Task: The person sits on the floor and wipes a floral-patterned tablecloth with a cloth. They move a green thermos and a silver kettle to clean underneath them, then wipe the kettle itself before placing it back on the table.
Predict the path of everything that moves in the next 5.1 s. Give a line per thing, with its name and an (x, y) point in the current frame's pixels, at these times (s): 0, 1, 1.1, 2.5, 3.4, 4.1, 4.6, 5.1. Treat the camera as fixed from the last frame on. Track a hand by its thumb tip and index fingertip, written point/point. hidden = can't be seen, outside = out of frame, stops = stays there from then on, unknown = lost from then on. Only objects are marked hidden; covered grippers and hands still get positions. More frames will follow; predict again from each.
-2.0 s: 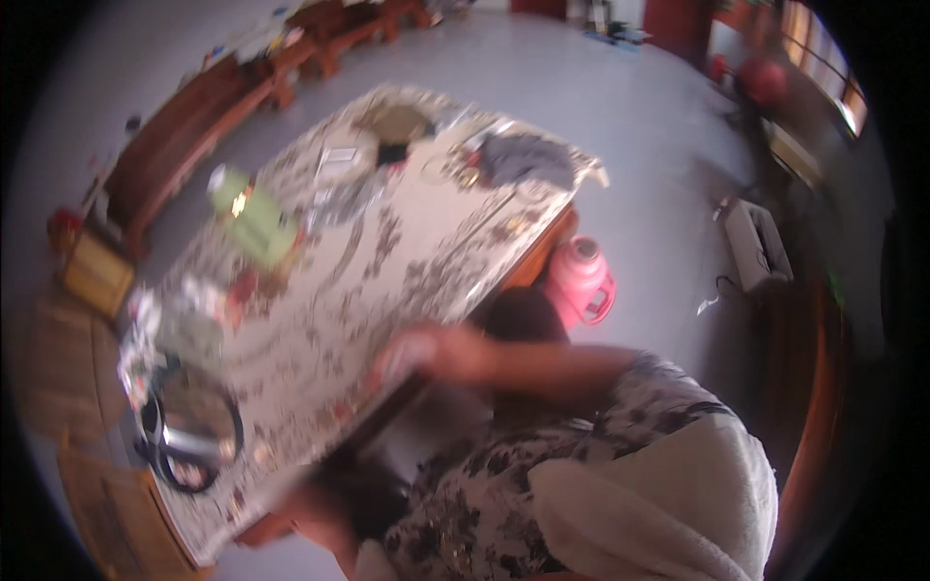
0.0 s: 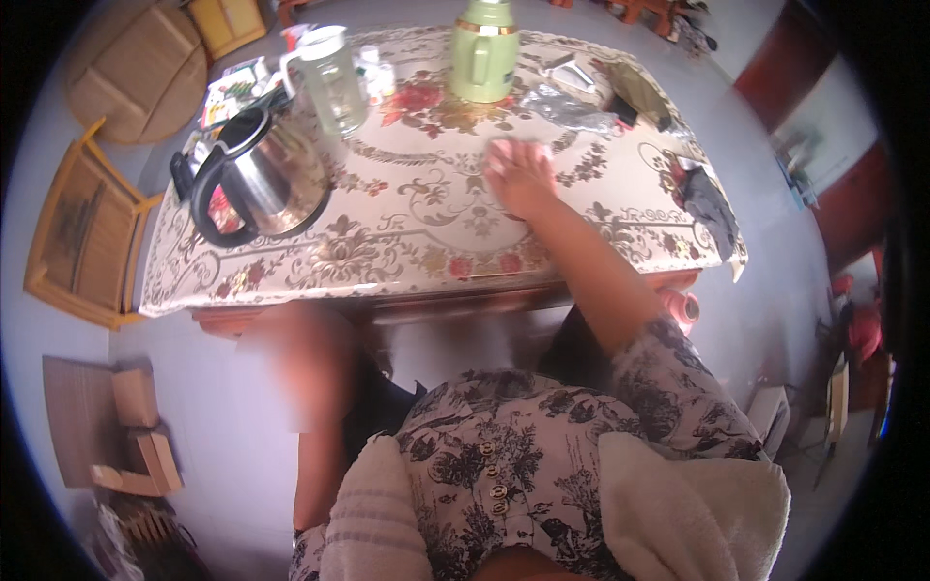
pink striped cloth: (516, 157) (504, 210) (467, 218) (535, 171) (657, 224) (559, 128) (426, 224) (615, 219)
left hand: (330, 338)/(324, 334) (304, 361)/(300, 356) (307, 357)/(303, 352) outside outside (590, 519)/(643, 465) (723, 572)/(718, 549) (665, 580)/(660, 574)
right hand: (489, 172)/(493, 148) (521, 235)/(519, 215) (447, 254)/(439, 241) (526, 194)/(515, 172) (647, 230)/(638, 213) (536, 133)/(535, 116) (429, 248)/(420, 230) (590, 230)/(599, 205)

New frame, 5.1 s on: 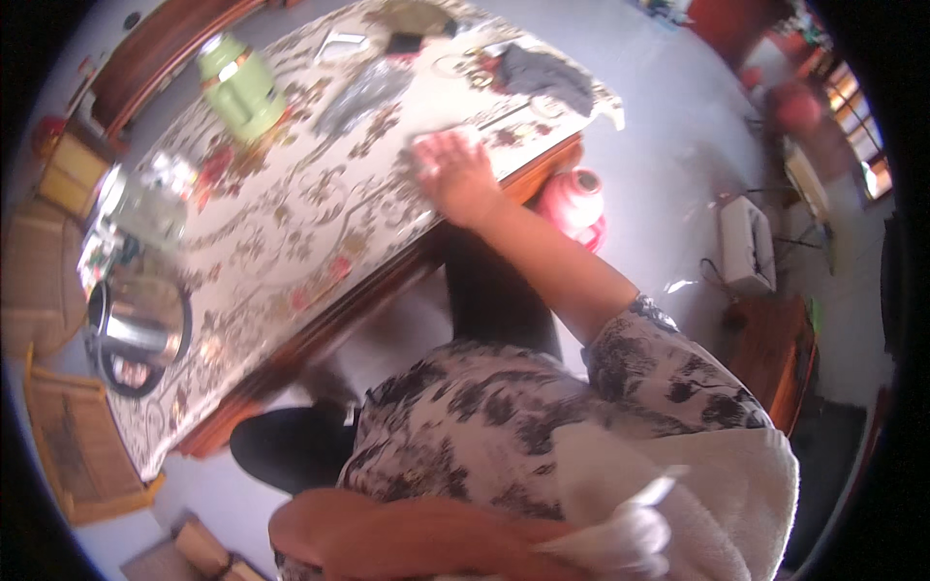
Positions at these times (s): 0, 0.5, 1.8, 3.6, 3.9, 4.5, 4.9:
pink striped cloth: (440, 151) (417, 183) (383, 88) (229, 249) (150, 368) (153, 423) (254, 233)
silver electric kettle: (141, 328) (141, 328) (141, 328) (144, 502) (160, 521) (148, 507) (132, 498)
left hand: outside outside/(552, 579) (255, 383)/(242, 343) (183, 543)/(188, 547) (193, 545)/(200, 547) (183, 533)/(189, 537) (167, 528)/(173, 534)
right hand: (420, 179)/(419, 149) (416, 212)/(400, 188) (368, 109)/(372, 84) (243, 265)/(225, 251) (158, 389)/(145, 384) (166, 421)/(158, 427) (280, 237)/(253, 246)

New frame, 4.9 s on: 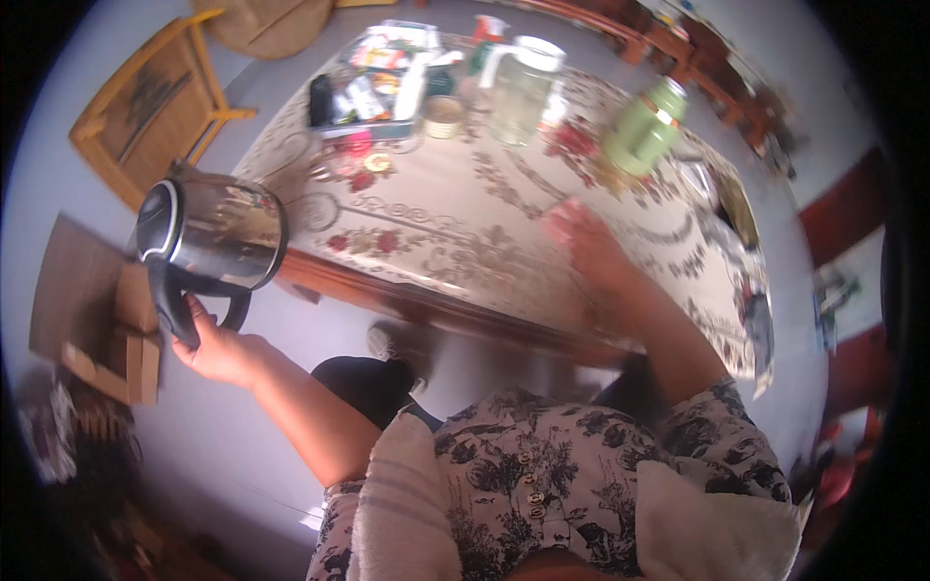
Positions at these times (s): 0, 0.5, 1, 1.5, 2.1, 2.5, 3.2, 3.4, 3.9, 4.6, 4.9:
pink striped cloth: (568, 222) (698, 328) (639, 325) (665, 333) (683, 290) (711, 310) stops
silver electric kettle: (212, 238) (437, 133) (476, 111) (446, 75) (481, 125) (630, 228) (637, 262) (640, 262) (655, 270) (621, 263) (615, 259)
silvery mesh scrubbing cloth: (722, 237) (722, 237) (722, 237) (722, 237) (722, 237) (722, 237) (722, 237) (722, 237) (722, 237) (706, 244) (703, 277)
left hand: (189, 298)/(183, 306) (373, 177)/(372, 177) (470, 146)/(482, 142) (478, 140)/(496, 137) (486, 190)/(484, 203) (619, 216)/(609, 214) (598, 247)/(589, 222) (604, 257)/(604, 197) (701, 250)/(695, 186) (660, 235)/(646, 193) (652, 225)/(641, 190)
right hand: (573, 244)/(554, 226) (682, 332)/(684, 311) (623, 347)/(626, 321) (647, 342)/(651, 318) (662, 299)/(670, 277) (700, 302)/(686, 279) (680, 310)/(679, 279) (678, 313)/(681, 278) (673, 312)/(688, 271) (686, 258)/(685, 259) (704, 278)/(708, 278)

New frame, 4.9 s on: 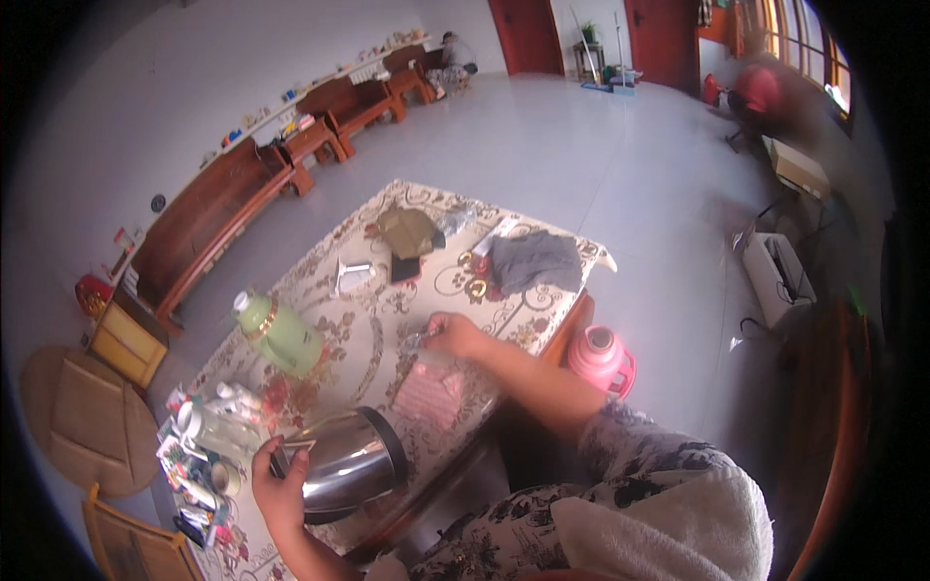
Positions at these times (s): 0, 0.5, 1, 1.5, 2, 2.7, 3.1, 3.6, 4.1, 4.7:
silver electric kettle: (343, 462) (317, 455) (304, 466) (305, 469) (306, 457) (334, 438) (330, 438) (332, 440) (345, 432) (343, 433)
silvery mesh scrubbing cloth: (423, 346) (376, 408) (349, 398) (371, 436) (373, 422) (409, 430) (387, 401) (363, 365) (380, 379) (402, 395)
left hand: (302, 454)/(280, 440) (262, 431)/(266, 429) (250, 441)/(248, 438) (247, 451)/(257, 453) (243, 445)/(247, 442) (304, 416)/(265, 400) (310, 418)/(284, 392) (315, 423)/(262, 390) (327, 416)/(262, 370) (322, 416)/(257, 368)
right hand: (426, 342)/(430, 335) (373, 412)/(363, 399) (335, 429)/(343, 413) (353, 488)/(343, 453) (354, 450)/(363, 461) (389, 413)/(388, 435) (358, 369)/(330, 405) (362, 365)/(344, 381) (388, 368)/(352, 410) (399, 356)/(397, 376)

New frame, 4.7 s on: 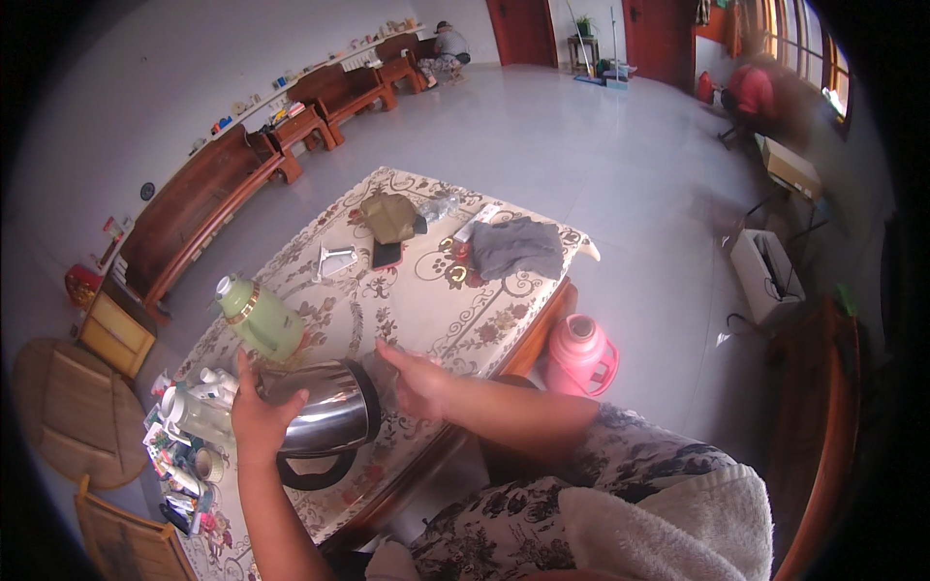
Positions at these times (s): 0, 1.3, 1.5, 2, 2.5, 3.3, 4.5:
silvery mesh scrubbing cloth: (381, 378) (388, 413) (389, 417) (392, 345) (402, 342) hidden (411, 366)
left hand: (301, 397)/(240, 349) (298, 405)/(229, 365) (296, 403)/(228, 367) (297, 401)/(230, 364) (299, 401)/(237, 362) (305, 408)/(238, 373) (313, 385)/(250, 353)
right hand: (379, 338)/(378, 360) (340, 352)/(304, 384) (379, 362)/(356, 387) (425, 271)/(378, 306) (411, 329)/(386, 308) (336, 353)/(318, 371) (388, 311)/(362, 356)

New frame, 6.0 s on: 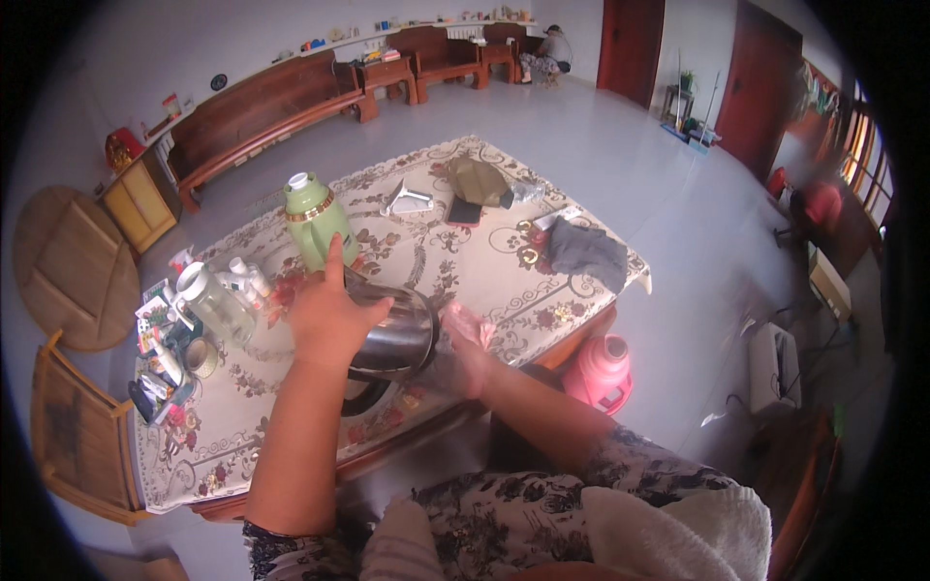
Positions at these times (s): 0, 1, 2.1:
silvery mesh scrubbing cloth: (439, 366) (525, 263) (525, 263)
left hand: (385, 305)/(334, 235) (364, 336)/(317, 251) (380, 303)/(347, 257)
right hand: (434, 316)/(402, 329) (431, 365)/(428, 325) (443, 322)/(429, 317)

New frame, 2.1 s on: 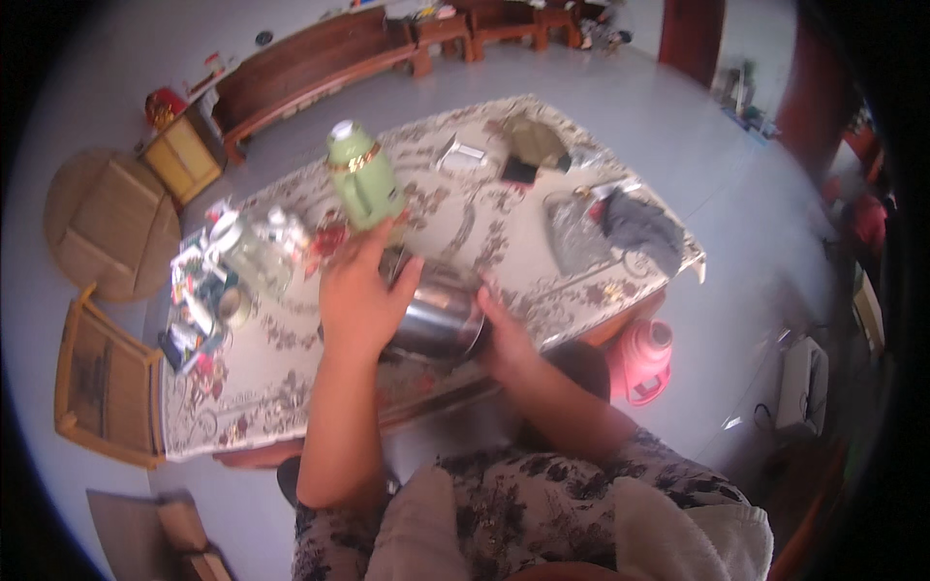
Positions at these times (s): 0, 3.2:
left hand: (417, 265)/(384, 214) (368, 334)/(364, 329)
right hand: (485, 289)/(470, 281) (510, 289)/(481, 292)

